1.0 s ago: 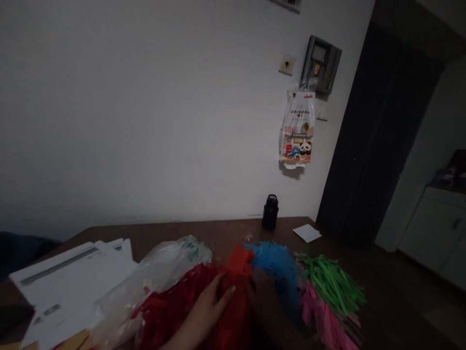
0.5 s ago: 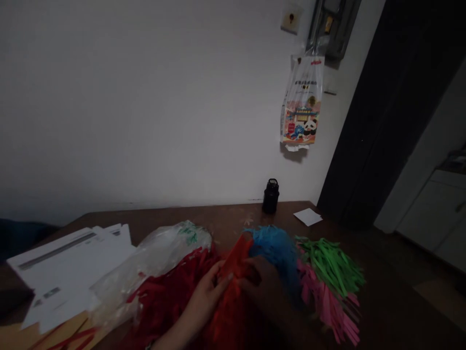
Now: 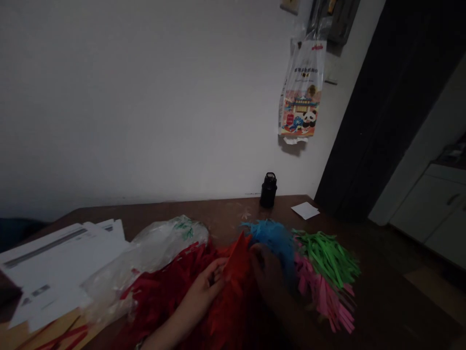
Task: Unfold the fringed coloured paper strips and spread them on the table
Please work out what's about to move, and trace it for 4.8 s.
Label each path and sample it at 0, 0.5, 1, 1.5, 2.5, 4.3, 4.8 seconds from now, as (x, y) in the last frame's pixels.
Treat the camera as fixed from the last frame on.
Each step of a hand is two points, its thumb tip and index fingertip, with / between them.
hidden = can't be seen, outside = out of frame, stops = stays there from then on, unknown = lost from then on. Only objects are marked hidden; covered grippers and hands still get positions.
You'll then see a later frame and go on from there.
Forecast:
stack of orange fringed paper: (234, 285) (230, 288) (231, 291) (231, 291) (233, 289) (215, 246) (226, 248)
orange fringed paper sheet: hidden hidden hidden hidden hidden (300, 243) (249, 298)
left hand: (233, 275)/(234, 267) (234, 280)/(232, 267) (235, 277)/(235, 268) (235, 276)/(236, 266) (234, 281)/(236, 265) (197, 220)/(195, 223) (248, 309)/(270, 270)
right hand: (255, 256)/(247, 256) (232, 288)/(235, 281) (239, 279)/(237, 287) (239, 279)/(238, 290) (251, 265)/(247, 271) (330, 231)/(320, 233) (264, 300)/(245, 298)

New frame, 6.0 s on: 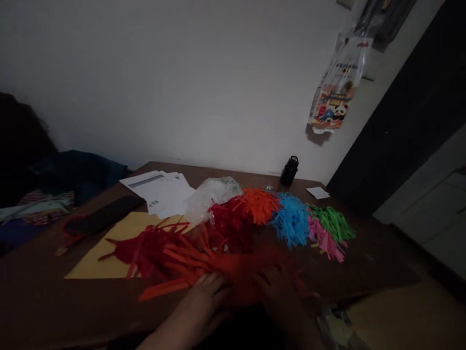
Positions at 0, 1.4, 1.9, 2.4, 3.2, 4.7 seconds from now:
orange fringed paper sheet: (240, 274) (224, 274) (243, 277) (242, 272) (233, 275) (236, 269)
left hand: (226, 311)/(239, 295) (214, 314)/(229, 288) (216, 300)/(224, 301) (225, 303)/(231, 281) (210, 270)/(213, 282) (220, 278)/(223, 290)
right hand: (260, 288)/(251, 278) (236, 259)/(230, 257) (265, 293)/(260, 295) (266, 278)/(260, 280) (256, 269)/(250, 272) (259, 275)/(252, 277)

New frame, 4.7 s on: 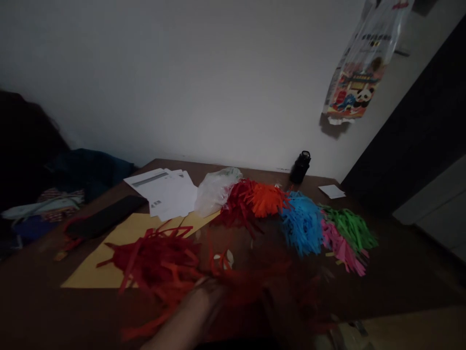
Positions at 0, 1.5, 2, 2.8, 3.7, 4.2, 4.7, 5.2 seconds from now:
orange fringed paper sheet: (240, 282) (238, 284) (232, 283) (238, 284) (230, 276) (239, 293) (241, 291) (238, 285)
left hand: (222, 293)/(226, 307) (215, 288)/(222, 292) (213, 280)/(220, 275) (215, 288)/(222, 291) (221, 286)/(225, 295) (221, 289)/(224, 297) (219, 283)/(225, 282) (231, 281)/(231, 286)
right hand: (267, 291)/(259, 292) (264, 289)/(258, 295) (244, 283)/(240, 283) (266, 285)/(260, 288) (237, 285)/(234, 292) (260, 290)/(256, 299) (264, 288)/(259, 290) (247, 287)/(241, 290)

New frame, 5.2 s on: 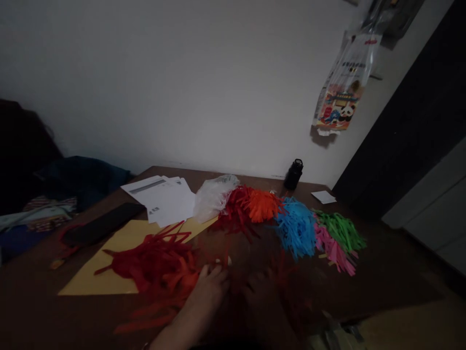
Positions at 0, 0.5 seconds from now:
orange fringed paper sheet: (236, 289) (252, 244)
left hand: (228, 285)/(229, 290) (216, 307)/(239, 281)
right hand: (244, 290)/(239, 293) (282, 245)/(280, 247)

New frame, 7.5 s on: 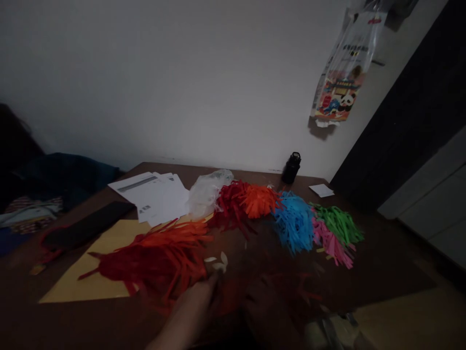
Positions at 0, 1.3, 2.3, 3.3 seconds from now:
orange fringed paper sheet: (233, 294) (231, 295) (236, 303) (232, 316)
left hand: (212, 293)/(221, 280) (211, 297)/(222, 295) (213, 300)/(221, 300) (218, 320)/(221, 331)
right hand: (241, 308)/(241, 314) (246, 289)/(242, 290) (258, 294)/(255, 302) (245, 319)/(243, 326)

